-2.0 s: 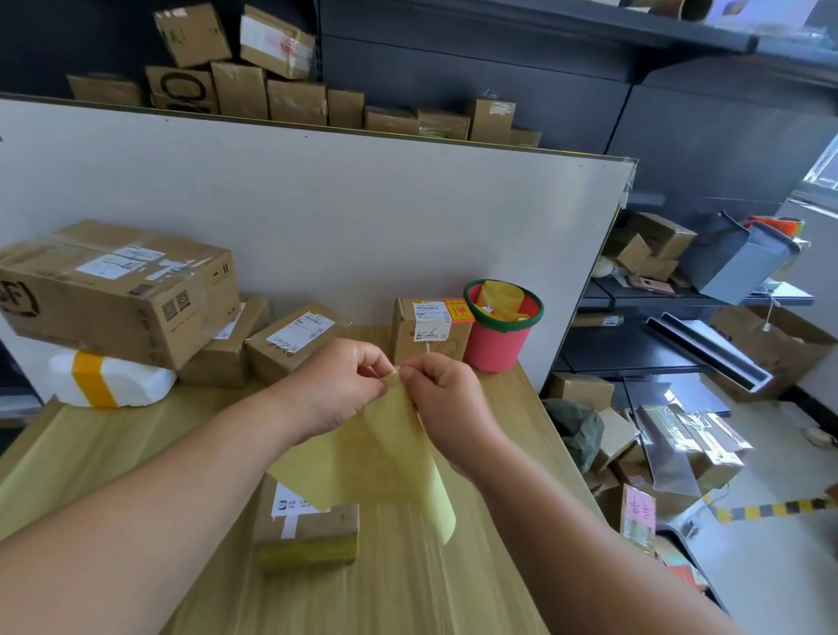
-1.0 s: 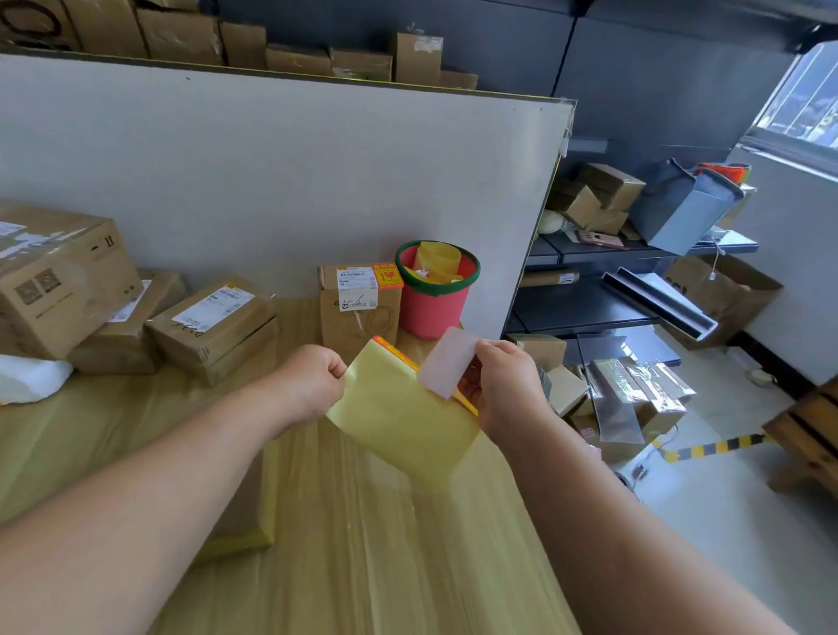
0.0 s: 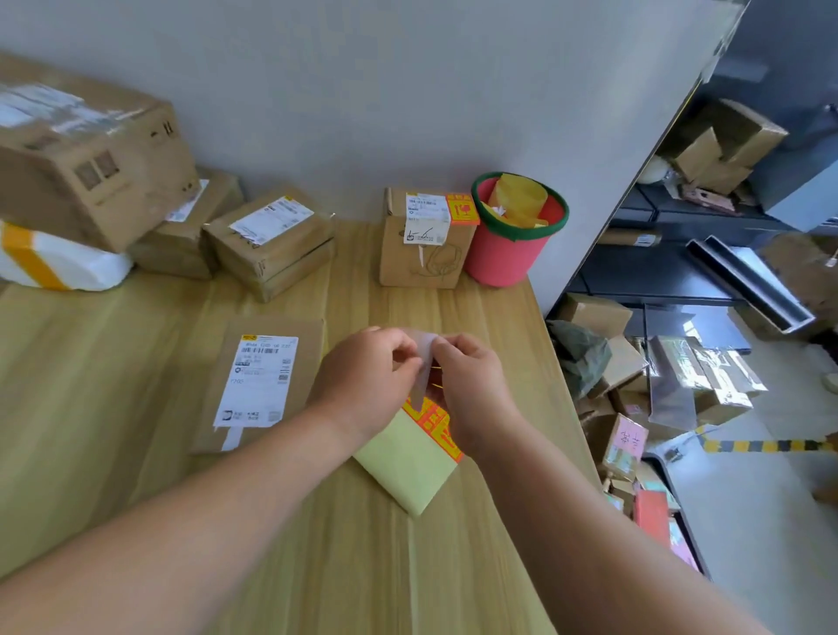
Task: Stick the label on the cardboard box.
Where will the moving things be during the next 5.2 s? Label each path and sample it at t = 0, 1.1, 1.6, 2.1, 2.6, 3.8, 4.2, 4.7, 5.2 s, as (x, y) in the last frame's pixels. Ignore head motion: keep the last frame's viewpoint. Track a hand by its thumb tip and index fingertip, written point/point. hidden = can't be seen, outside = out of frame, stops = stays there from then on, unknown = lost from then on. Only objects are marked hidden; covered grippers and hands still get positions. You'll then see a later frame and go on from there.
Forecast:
red and yellow fragile sticker: (420, 363) (323, 335) (325, 332) (351, 384) (280, 411) (286, 424) (285, 423) (282, 420) (322, 232)
left hand: (420, 356)/(418, 357) (231, 323)/(238, 320) (225, 319)/(231, 316) (221, 357)/(230, 343) (190, 409)/(199, 384) (209, 428)/(219, 383) (202, 422)/(213, 383) (217, 439)/(223, 385) (213, 442)/(215, 387)
right hand: (430, 345)/(419, 354) (264, 331)/(259, 339) (268, 332)/(258, 338) (310, 385)/(307, 389) (242, 399)/(236, 405) (241, 408)/(241, 411) (241, 408)/(249, 393) (228, 436)/(243, 392) (231, 444)/(256, 395)

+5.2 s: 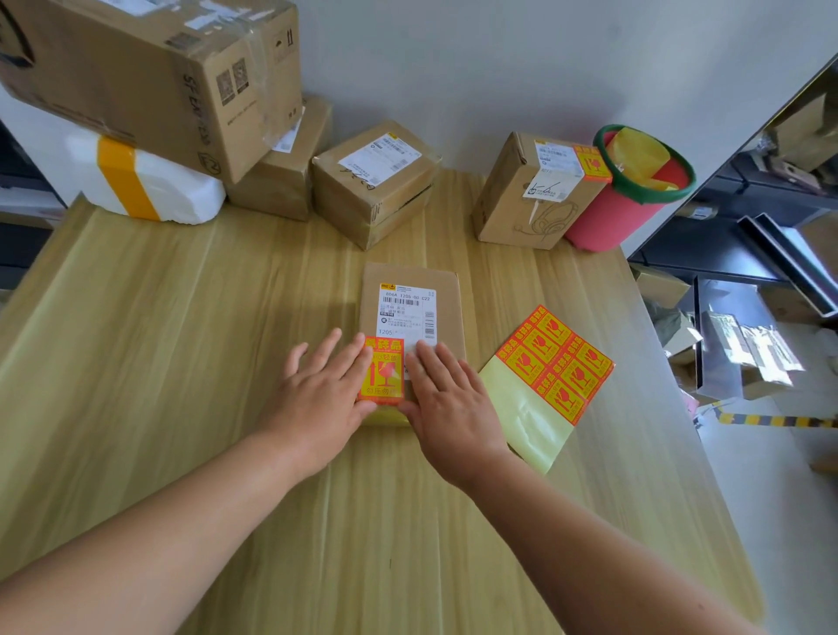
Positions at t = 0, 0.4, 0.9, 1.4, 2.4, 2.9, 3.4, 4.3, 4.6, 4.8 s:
yellow sticker backing sheet: (543, 389) (543, 389) (543, 389) (543, 389) (543, 389) (543, 389) (543, 389) (538, 385) (536, 390) (533, 408)
small cardboard box with yellow tape: (411, 338) (411, 338) (453, 287) (458, 219) (459, 171) (455, 189) stops
small cardboard box with handwriting: (376, 181) (376, 181) (376, 181) (376, 181) (369, 154) (362, 214) (371, 277) (397, 356) stops
left hand: (378, 394)/(370, 337) (372, 388)/(365, 330) (418, 336)/(415, 280) (431, 252)/(430, 208) (390, 183)/(356, 150) (376, 300)/(358, 244) (358, 330)/(344, 276) (524, 430)/(516, 375) (546, 389)/(519, 409) (549, 409)/(549, 398)
right hand: (397, 397)/(410, 349) (411, 399)/(424, 342) (459, 348)/(476, 294) (468, 265)/(480, 222) (422, 201)/(430, 160) (390, 274)/(404, 227) (398, 335)/(411, 284) (554, 455)/(541, 422) (590, 453)/(576, 425) (620, 468)/(593, 430)

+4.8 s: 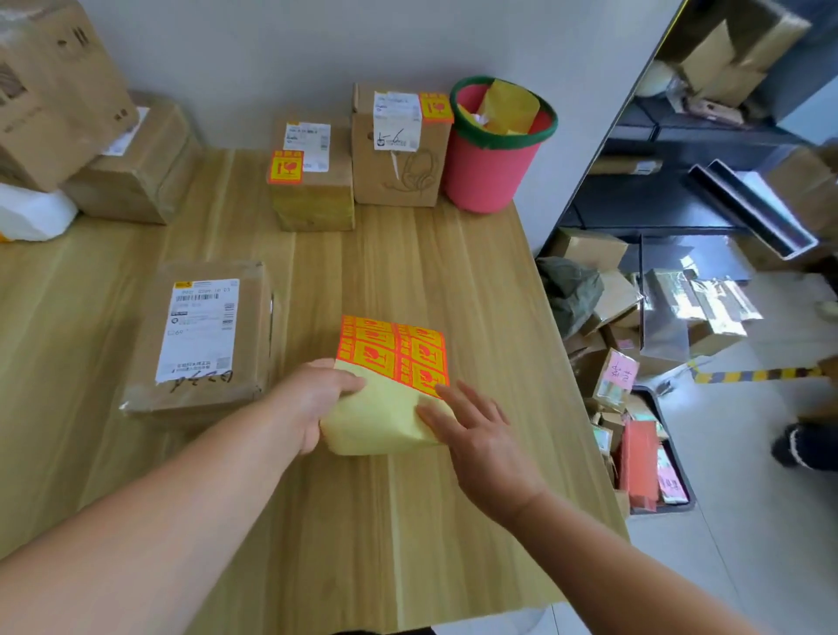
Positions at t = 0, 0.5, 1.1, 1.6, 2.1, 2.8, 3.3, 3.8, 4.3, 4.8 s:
yellow sticker backing sheet: (388, 386) (404, 433) (388, 412) (405, 383) (408, 404) stops
red and yellow fragile sticker: (368, 354) (398, 337) (398, 332) (449, 324) (435, 313) (207, 288) (173, 299) (185, 312) (159, 372) (161, 369)
left hand: (364, 384)/(369, 372) (416, 361)/(437, 375) (395, 373)/(405, 367) (364, 376)/(387, 368) (384, 331)/(365, 306) (149, 273)/(153, 283) (106, 275)/(89, 290) (74, 291)/(82, 269) (89, 373)/(104, 354) (103, 373)/(119, 348)
right hand: (456, 437)/(424, 401) (398, 349)/(397, 340) (415, 325)/(410, 345) (486, 295)/(476, 309) (455, 281)/(445, 295) (190, 273)/(176, 282) (170, 295)/(165, 300) (186, 315)/(177, 321) (170, 374)/(167, 374) (178, 371)/(172, 369)

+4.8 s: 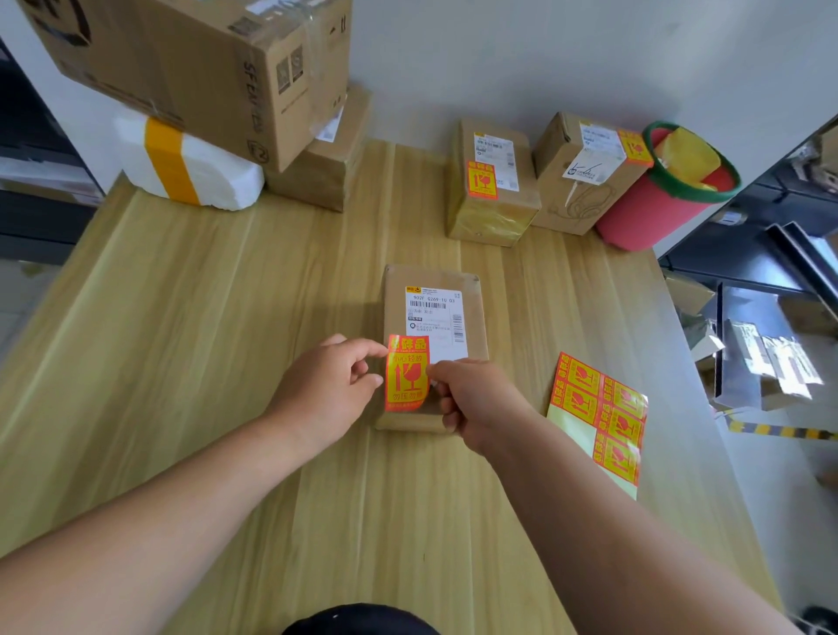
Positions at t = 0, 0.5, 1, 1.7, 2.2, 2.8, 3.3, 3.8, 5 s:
small cardboard box with handwriting: (433, 343) (433, 343) (433, 343) (433, 343) (433, 343) (433, 343) (433, 343) (433, 343) (410, 263)
red and yellow fragile sticker: (407, 373) (409, 375) (407, 378) (417, 377) (418, 379) (403, 376) (401, 153) stops
left hand: (377, 373)/(390, 351) (386, 372)/(396, 347) (392, 378)/(397, 344) (388, 382)/(401, 344) (409, 393)/(409, 353) (421, 396)/(410, 342) (418, 396)/(402, 335) (404, 443)/(404, 396) (390, 303)/(379, 253)
right hand: (430, 379)/(432, 378) (435, 384)/(439, 380) (435, 383)/(435, 381) (437, 371)/(446, 374) (444, 362)/(432, 348) (429, 395)/(426, 353) (434, 402)/(433, 352) (441, 451)/(435, 392) (416, 314)/(434, 257)

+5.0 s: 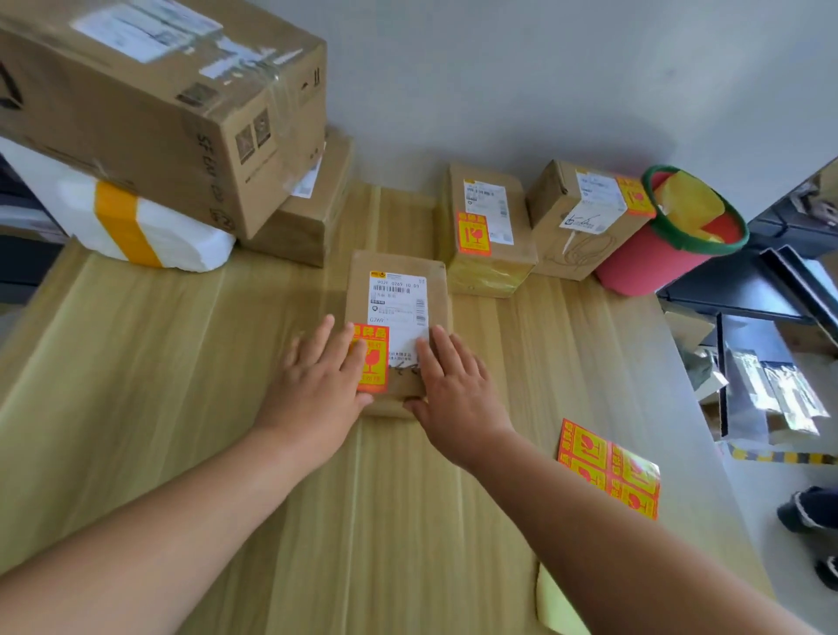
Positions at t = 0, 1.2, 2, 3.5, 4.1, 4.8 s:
yellow sticker backing sheet: (596, 504) (596, 504) (596, 504) (596, 504) (596, 504) (597, 529)
small cardboard box with handwriting: (397, 330) (401, 208) (406, 215) stops
large SF cardboard box: (164, 105) (164, 105) (192, 115) (408, 420) (382, 424) (382, 424)
left hand: (373, 390)/(360, 331) (366, 158)/(374, 90) (72, 18)/outside (343, 520)/(259, 474) (600, 606)/(571, 535) (615, 513)/(572, 500)
right hand: (404, 397)/(423, 331) (370, 170)/(381, 115) (195, 128)/(240, 59) (530, 511)/(568, 435) (628, 562)/(643, 504) (628, 622)/(633, 562)

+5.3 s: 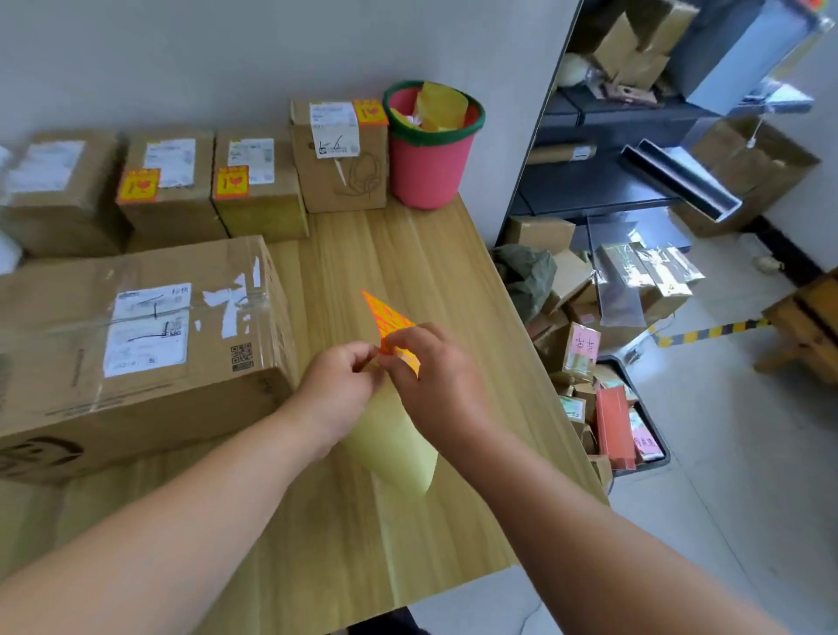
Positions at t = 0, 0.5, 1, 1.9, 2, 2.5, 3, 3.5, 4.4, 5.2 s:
yellow sticker backing sheet: (390, 426) (380, 429) (390, 418) (372, 455) stops
red and yellow fragile sticker: (397, 351) (374, 331) (423, 335) (384, 336) (360, 327) (240, 347) (166, 343) (216, 329) (269, 317) (269, 323)
left hand: (386, 366)/(398, 369) (379, 350)/(381, 342) (368, 369)/(374, 369) (368, 330)/(368, 326) (349, 321)/(348, 324) (170, 329)/(172, 330) (19, 323)/(28, 327) (90, 297)/(98, 304) (183, 310)/(185, 286) (191, 308)/(193, 284)
right hand: (380, 353)/(381, 341) (382, 326)/(377, 331) (457, 319)/(445, 328) (388, 316)/(379, 330) (352, 315)/(343, 329) (166, 324)/(150, 336) (89, 336)/(98, 349) (165, 316)/(154, 328) (247, 286)/(245, 297) (243, 300)/(246, 299)

